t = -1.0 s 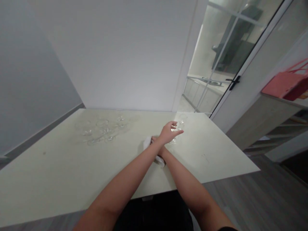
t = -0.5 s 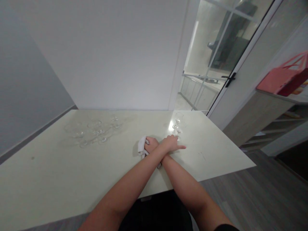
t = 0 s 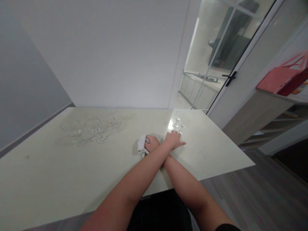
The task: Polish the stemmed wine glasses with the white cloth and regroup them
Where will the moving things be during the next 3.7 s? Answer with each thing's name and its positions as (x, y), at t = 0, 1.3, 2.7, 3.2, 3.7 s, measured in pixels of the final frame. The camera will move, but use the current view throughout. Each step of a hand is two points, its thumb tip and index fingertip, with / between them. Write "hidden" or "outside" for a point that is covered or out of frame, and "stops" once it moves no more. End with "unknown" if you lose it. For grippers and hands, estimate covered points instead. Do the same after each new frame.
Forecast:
white cloth: (142, 145) (148, 151) (154, 143) (157, 145) hidden
clear stemmed wine glass: (179, 134) (176, 128) stops
clear stemmed wine glass: hidden (143, 116) (149, 137) (152, 136) (156, 133)
left hand: (187, 143)/(180, 136) (153, 117)/(148, 109) (150, 136)/(151, 126) (154, 140)/(153, 127) (152, 140)/(154, 133)
right hand: (143, 142)/(141, 142) (144, 142)/(141, 141) (153, 133)/(152, 129) (155, 133)/(155, 130) unknown

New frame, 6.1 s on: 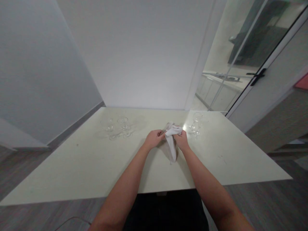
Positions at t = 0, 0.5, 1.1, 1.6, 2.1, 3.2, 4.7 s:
left hand: (167, 133)/(163, 139) (163, 140)/(162, 135) (166, 139)/(161, 135) (164, 138)/(160, 134) (164, 138)/(162, 134) (168, 130)/(168, 127) (166, 131)/(167, 125)
right hand: (171, 133)/(171, 129) (169, 136)/(166, 135) (171, 132)/(169, 131) (170, 136)/(168, 131) (171, 135)/(168, 130) (167, 135)/(164, 133) unknown

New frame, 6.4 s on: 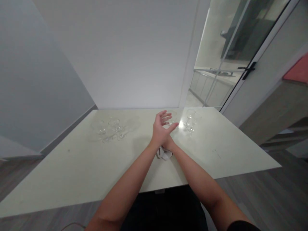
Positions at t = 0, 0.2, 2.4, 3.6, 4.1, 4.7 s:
white cloth: (164, 153) (157, 141) (159, 147) (167, 140) (165, 137) (168, 134)
clear stemmed wine glass: (168, 122) (191, 129) (195, 131) stops
clear stemmed wine glass: (116, 127) (116, 127) (132, 125) (161, 132) (161, 134) (164, 134)
left hand: (178, 124)/(167, 113) (199, 131)/(190, 123) (143, 124)/(134, 117) (163, 132)/(160, 125) (161, 137)/(160, 128) (163, 133)/(164, 129)
right hand: (157, 133)/(157, 136) (157, 132)/(160, 136) (156, 138)/(157, 140) (163, 127)/(158, 127) (166, 129)/(167, 126) (168, 127)/(162, 130)

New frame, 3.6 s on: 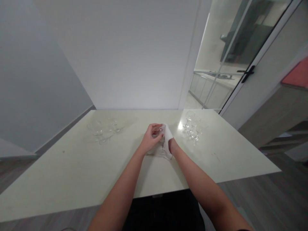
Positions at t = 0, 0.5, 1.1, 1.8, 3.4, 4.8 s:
white cloth: (166, 141) (164, 138) (167, 135) (164, 138) hidden (163, 140)
left hand: (162, 134)/(159, 126) (160, 138)/(159, 130) (161, 134)/(163, 130) (164, 137)/(162, 140) (160, 133)/(160, 146) (157, 140)/(154, 135)
right hand: (162, 128)/(156, 128) (165, 130)/(166, 127) (167, 128)/(161, 131) (165, 130)/(167, 128) unknown

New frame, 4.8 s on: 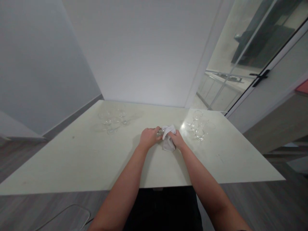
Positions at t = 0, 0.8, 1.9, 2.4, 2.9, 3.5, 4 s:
white cloth: (168, 137) (167, 137) (168, 137) (168, 137) (169, 133) (169, 137) (172, 131)
clear stemmed wine glass: (162, 133) (161, 134) (162, 134) (162, 134) (162, 132) (163, 135) (163, 125)
left hand: (162, 136)/(159, 131) (162, 137)/(159, 132) (163, 137)/(159, 132) (164, 137)/(160, 131) (165, 135)/(162, 130) (166, 138)/(163, 132) (163, 125)/(163, 127)
right hand: (167, 133)/(166, 134) (166, 131)/(164, 132) (167, 132)/(165, 132) (168, 130)/(166, 131) (169, 129)/(169, 128) (171, 128)/(169, 130) (177, 125)/(176, 124)

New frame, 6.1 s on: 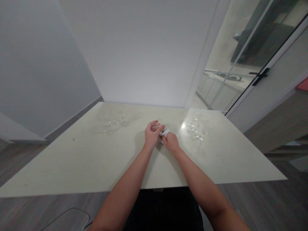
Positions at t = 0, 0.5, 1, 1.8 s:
white cloth: (165, 135) (166, 133) (166, 141) (166, 140)
right hand: (161, 136)/(161, 138) (167, 129)/(165, 129) (163, 132)/(162, 135) (165, 131)/(163, 131)

